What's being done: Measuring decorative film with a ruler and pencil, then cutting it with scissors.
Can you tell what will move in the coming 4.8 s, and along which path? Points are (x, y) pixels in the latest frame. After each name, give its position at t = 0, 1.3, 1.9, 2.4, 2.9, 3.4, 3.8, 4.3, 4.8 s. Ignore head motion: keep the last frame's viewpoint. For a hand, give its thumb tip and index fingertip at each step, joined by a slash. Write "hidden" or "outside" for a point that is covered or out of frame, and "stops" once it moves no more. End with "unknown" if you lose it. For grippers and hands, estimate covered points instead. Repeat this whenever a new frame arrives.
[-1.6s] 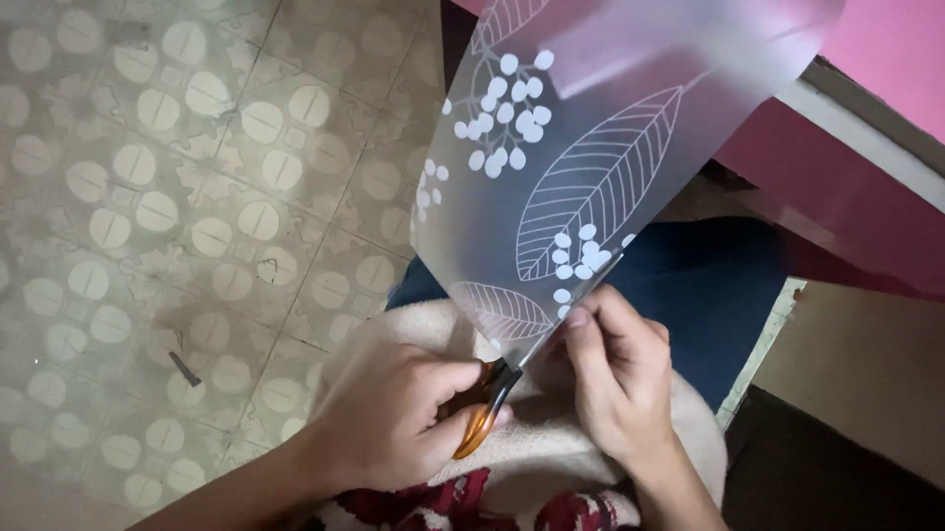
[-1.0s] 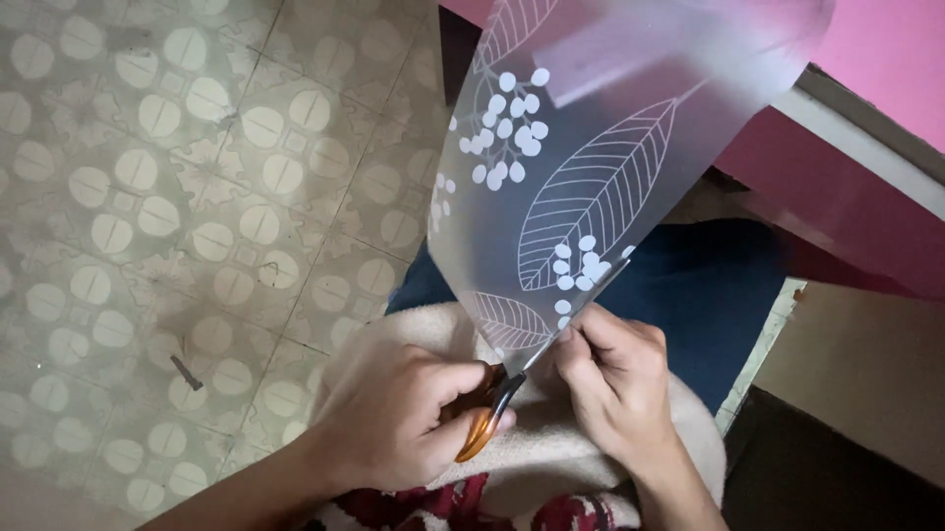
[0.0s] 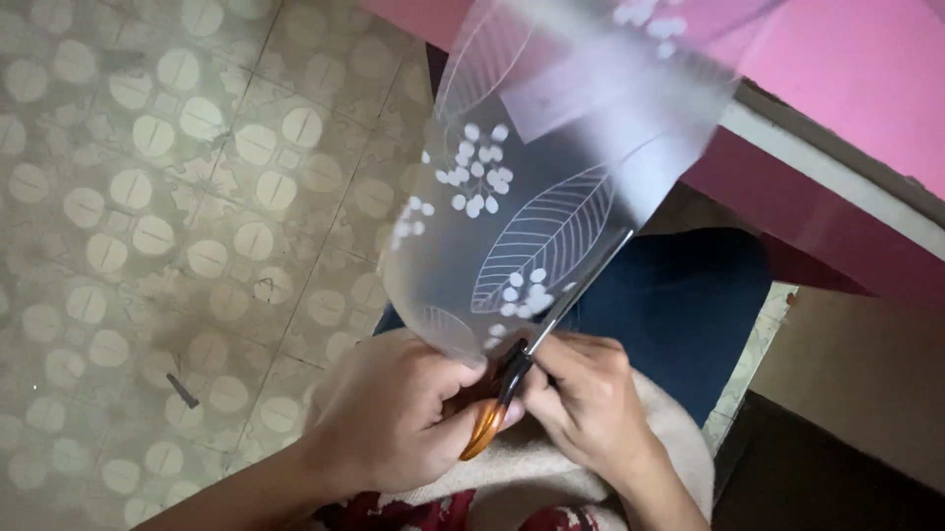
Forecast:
orange-handled scissors: (526, 354) (528, 342) (531, 337) (524, 335) (515, 326) (516, 327) (528, 318) (532, 317) (532, 311)
large frosted leaf-patterned film sheet: (561, 162) (581, 130) (578, 128) (568, 132) (552, 136) (561, 137) (566, 117) (574, 94) (600, 37)
left hand: (506, 400)/(445, 420) (501, 391)/(447, 402) (498, 390)/(460, 397) (506, 389)/(451, 396) (475, 382)/(450, 394) (485, 377)/(452, 396) (513, 370)/(474, 384) (528, 366)/(491, 381) (524, 367)/(501, 372)
right hand: (525, 358)/(548, 393) (659, 257)/(786, 279) (621, 259)/(614, 259) (598, 269)/(591, 269) (586, 267)/(580, 273) (585, 271)/(579, 278) (587, 269)/(579, 277) (592, 268)/(581, 273) (593, 275)/(584, 278)

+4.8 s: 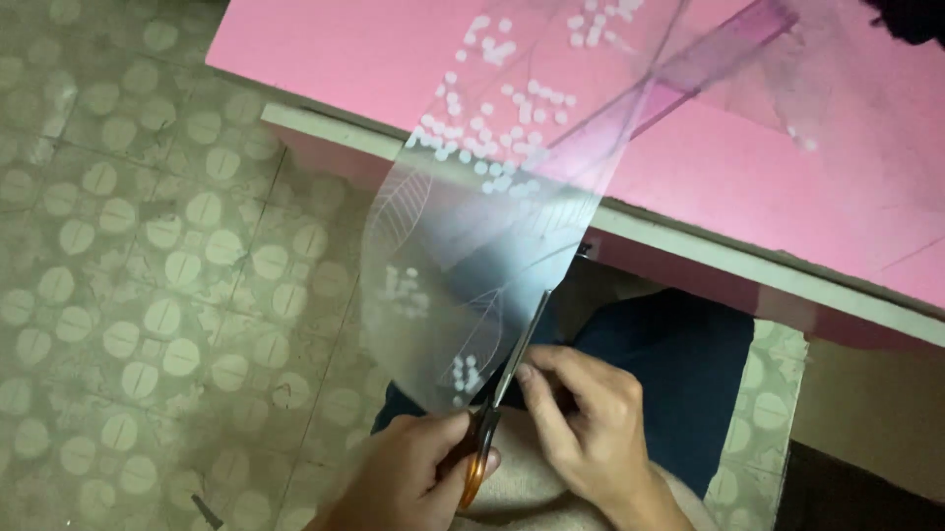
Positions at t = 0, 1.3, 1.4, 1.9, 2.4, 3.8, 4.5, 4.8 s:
orange-handled scissors: (495, 401) (505, 374) (505, 375) (508, 372) (513, 360) (519, 314) (550, 253) (550, 256)
large frosted leaf-patterned film sheet: (495, 184) (501, 166) (502, 167) (503, 165) (501, 174) (518, 147) (520, 127) (525, 118)
left hand: (492, 458)/(473, 464) (500, 427)/(460, 442) (499, 425)/(460, 445) (501, 426)/(466, 445) (511, 414)/(458, 435) (513, 362)/(468, 382) (545, 300)/(514, 334) (546, 313)/(514, 342)
right hand: (524, 369)/(520, 371) (587, 317)/(570, 300) (578, 303)/(564, 290) (562, 279)/(555, 301) (557, 291)/(547, 309) (585, 223)/(577, 262) (579, 232)/(559, 255) (641, 166)/(608, 190)

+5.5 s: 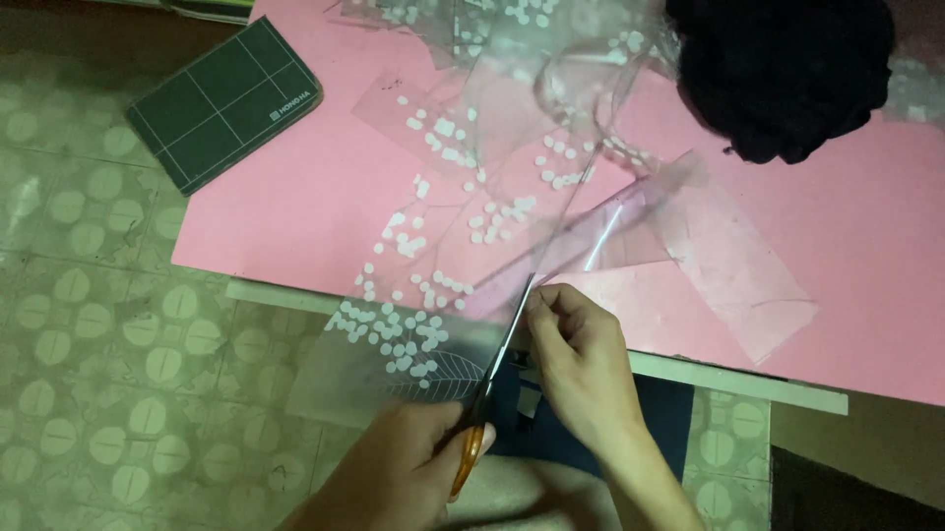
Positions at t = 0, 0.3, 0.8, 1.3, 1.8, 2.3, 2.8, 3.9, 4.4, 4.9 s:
orange-handled scissors: (489, 383) (492, 369) (503, 343) (505, 337) (506, 331) (518, 331) (533, 315) (540, 325) (537, 335) (532, 331)
large frosted leaf-patterned film sheet: (450, 265) (456, 252) (463, 231) (467, 226) (471, 223) (470, 237) (476, 231) (498, 241) (508, 244) (511, 232)
left hand: (490, 434)/(439, 468) (492, 420)/(451, 452) (500, 394)/(457, 421) (505, 387)/(462, 418) (501, 381)/(457, 417) (517, 377)/(472, 409) (532, 362)/(500, 397) (534, 373)/(500, 401) (525, 385)/(477, 396) (514, 382)/(480, 399)
right hand: (529, 295)/(525, 328) (531, 299)/(521, 329) (597, 279)/(599, 285) (733, 238)/(788, 176) (554, 253)/(550, 284) (559, 286)/(559, 318) (542, 336)/(543, 354) (581, 275)/(585, 313) (654, 233)/(674, 182) (643, 183)/(642, 111)

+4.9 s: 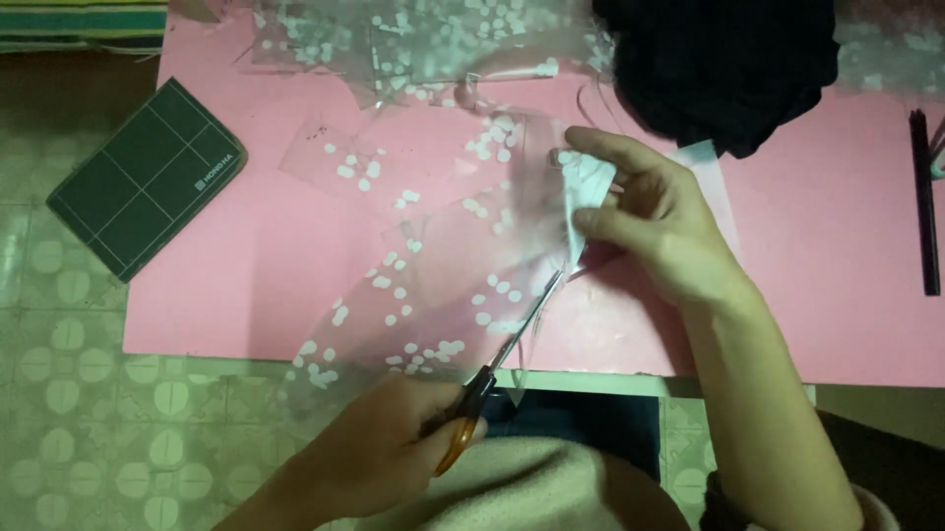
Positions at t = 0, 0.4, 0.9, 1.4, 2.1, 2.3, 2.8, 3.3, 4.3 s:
orange-handled scissors: (486, 375) (492, 373) (491, 379) (479, 381) (462, 400) (455, 457) (453, 450) (497, 470) (502, 453)
large frosted leaf-patterned film sheet: (450, 280) (457, 275) (460, 278) (442, 282) (399, 332) (400, 304) (755, 41) (728, 195) (656, 259)
left hand: (473, 430)/(439, 456) (480, 425)/(441, 443) (481, 431)/(440, 447) (475, 426)/(438, 454) (458, 435)/(418, 463) (441, 491)/(383, 505) (456, 489)/(423, 516) (492, 522)/(464, 523) (502, 500)/(474, 510)
right hand: (575, 217)/(567, 139) (580, 229)/(588, 133) (605, 220)/(650, 123) (528, 201)/(552, 97) (376, 376)/(366, 341) (349, 297)/(313, 288) (785, 50)/(748, 113) (809, 200)/(777, 222) (707, 435)/(728, 420)

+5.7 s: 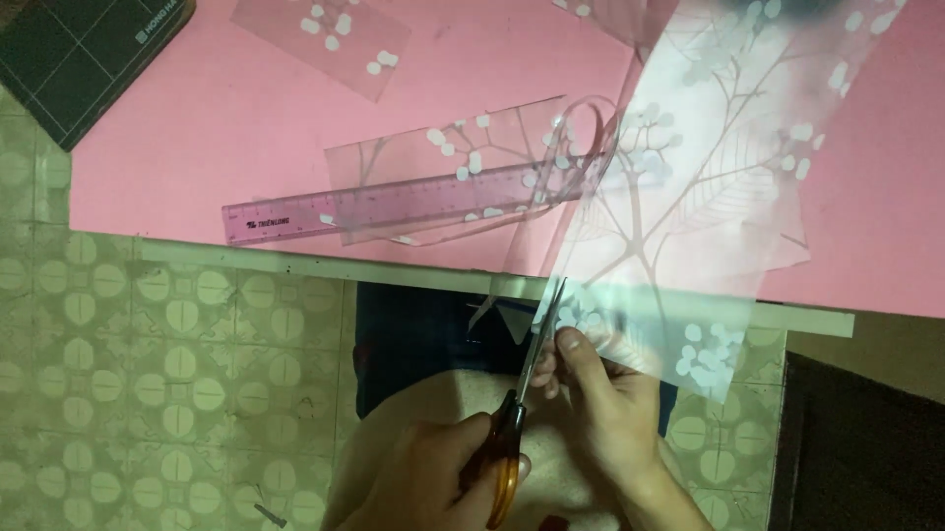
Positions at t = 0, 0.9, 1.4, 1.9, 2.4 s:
orange-handled scissors: (518, 401) (535, 401) (533, 392) (544, 388) (560, 372)
large frosted leaf-patterned film sheet: (701, 192) (716, 209) (708, 200) (711, 203) (712, 206)
left hand: (515, 463)/(493, 476) (538, 461)/(506, 487) (533, 451)/(515, 490) (546, 443)/(527, 480) (556, 428)/(533, 465)
right hand: (567, 335)/(546, 353) (581, 333)/(561, 354) (580, 313)/(560, 347) (581, 320)/(568, 357) (583, 325)/(571, 367)

